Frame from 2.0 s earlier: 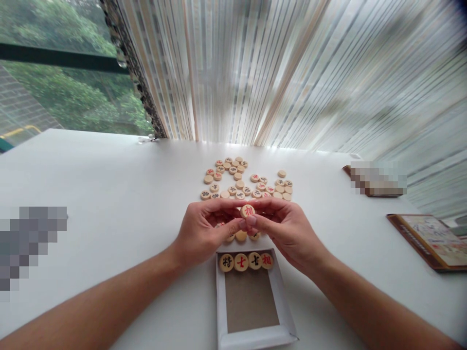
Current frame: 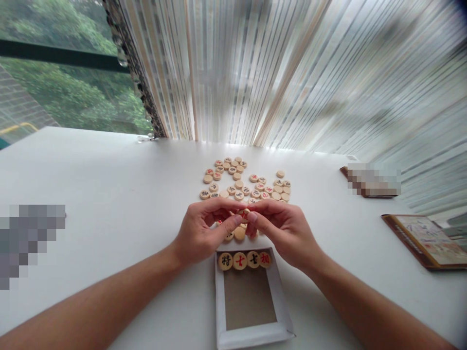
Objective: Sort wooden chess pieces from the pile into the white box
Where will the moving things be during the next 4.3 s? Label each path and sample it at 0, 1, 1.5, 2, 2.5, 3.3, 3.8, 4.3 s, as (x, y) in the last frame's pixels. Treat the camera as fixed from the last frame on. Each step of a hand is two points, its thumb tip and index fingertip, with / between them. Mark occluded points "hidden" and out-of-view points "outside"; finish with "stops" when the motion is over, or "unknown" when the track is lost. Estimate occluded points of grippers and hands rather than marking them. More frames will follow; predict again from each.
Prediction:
right hand: (244, 219)/(242, 216) (244, 224)/(244, 206) (246, 221)/(246, 206) (247, 221)/(246, 204) (246, 221)/(245, 205) (249, 221)/(250, 215) (245, 221)/(244, 206) (246, 219)/(244, 214)

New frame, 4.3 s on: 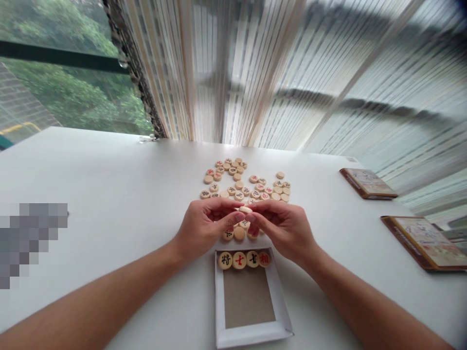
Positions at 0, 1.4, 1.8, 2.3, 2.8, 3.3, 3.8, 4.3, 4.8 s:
round wooden chess piece with red 相: (245, 210) (247, 219) (248, 218) (246, 211) (245, 222) (256, 230) (274, 258) (266, 260) (266, 260)
left hand: (249, 218)/(247, 208) (253, 232)/(253, 217) (253, 233)/(251, 213) (246, 220)/(249, 208) (244, 226)/(247, 225) (238, 225)/(248, 223) (230, 216)/(243, 215) stops
right hand: (245, 218)/(243, 214) (241, 229)/(252, 228) (243, 224)/(248, 224) (246, 216)/(247, 217) (245, 234)/(242, 221) (254, 238)/(259, 234) (272, 263)/(277, 260) (268, 264)/(271, 261) (267, 266)/(272, 263)

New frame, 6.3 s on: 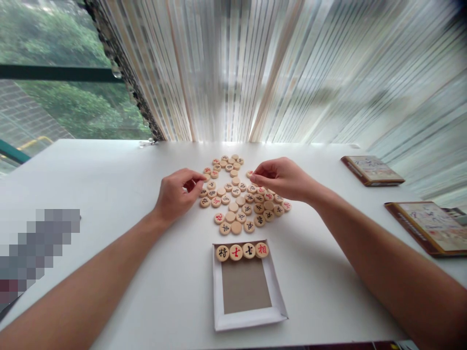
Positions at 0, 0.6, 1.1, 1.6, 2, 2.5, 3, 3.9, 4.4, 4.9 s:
right hand: (247, 179)/(255, 186) (246, 181)/(256, 188) (246, 182)/(257, 189) (246, 182)/(257, 189) (245, 183)/(259, 191) (245, 183)/(256, 191) (247, 183)/(257, 191) (247, 185)/(258, 192) (257, 171)/(261, 179) (256, 175)/(258, 180)

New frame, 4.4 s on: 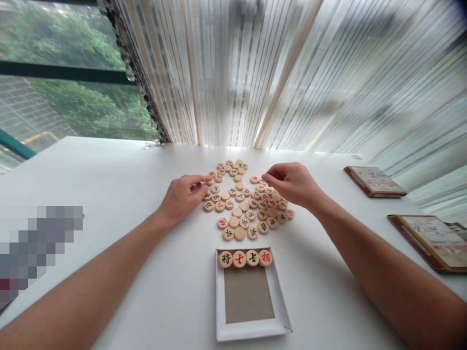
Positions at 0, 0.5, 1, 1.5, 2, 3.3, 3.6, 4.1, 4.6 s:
round wooden chess piece with black 象: (233, 172) (233, 172) (233, 172) (233, 172) hidden (235, 184) (238, 209) (240, 231) (240, 236)
left hand: (206, 186)/(211, 179) (206, 186)/(211, 181) (206, 186)/(211, 181) (203, 181)/(208, 175) (215, 166)/(220, 163) (245, 184)/(239, 185) (249, 212)/(243, 205) (248, 238)/(247, 225) (241, 240)/(244, 233)
right hand: (262, 177)/(266, 185) (261, 181)/(262, 186) (254, 187)/(257, 194) (254, 186)/(257, 194) (253, 185)/(255, 193) (254, 184)/(256, 191) (241, 198)/(247, 211) (239, 229)/(244, 233) (238, 243)/(239, 238)

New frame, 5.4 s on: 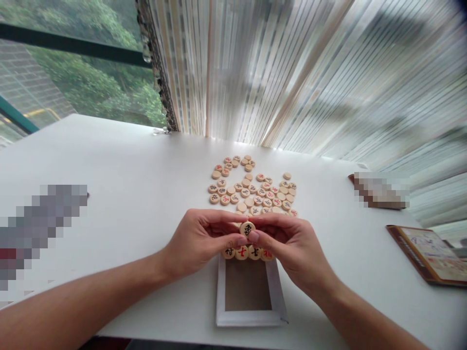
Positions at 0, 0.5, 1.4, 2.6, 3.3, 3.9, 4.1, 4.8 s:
round wooden chess piece with black 象: (247, 230) (252, 239) (250, 234) (248, 232) (251, 242) stops
left hand: (250, 242)/(250, 221) (253, 249)/(255, 234) (249, 245)/(250, 229) (249, 240)/(251, 231) (249, 254)/(255, 234) (253, 259)/(255, 238) (253, 257)/(255, 235) (250, 259)/(256, 239)
right hand: (247, 241)/(248, 223) (243, 256)/(253, 236) (247, 250)/(249, 229) (248, 241)/(246, 234) (238, 268)/(248, 247) (251, 241)/(251, 251) (250, 247)/(249, 247) (244, 254)/(250, 252)

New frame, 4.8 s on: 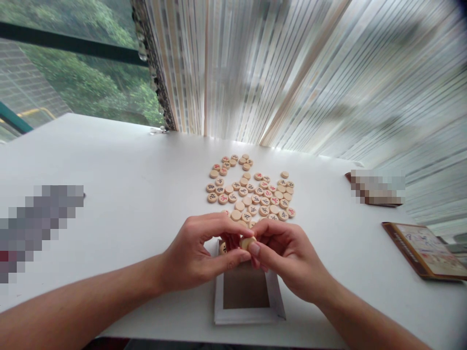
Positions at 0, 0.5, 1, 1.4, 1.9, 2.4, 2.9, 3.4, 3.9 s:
round wooden chess piece with black 象: (248, 244) (245, 241) (247, 250) (231, 282) (227, 271) stops
left hand: (248, 258)/(254, 238) (238, 240)/(244, 241) (233, 241)/(245, 248) (220, 218)/(235, 220) (221, 219)/(235, 222) (221, 218)/(235, 222) (211, 201)/(223, 200) (205, 183)/(208, 181) (209, 189)/(213, 186)
right hand: (242, 252)/(248, 251) (246, 250)/(242, 238) (246, 256)/(244, 248) (235, 286)/(227, 285) (230, 279)/(225, 284) (229, 277)/(225, 282) (230, 278)/(228, 283) (256, 228)/(257, 240) (264, 207)/(265, 220)

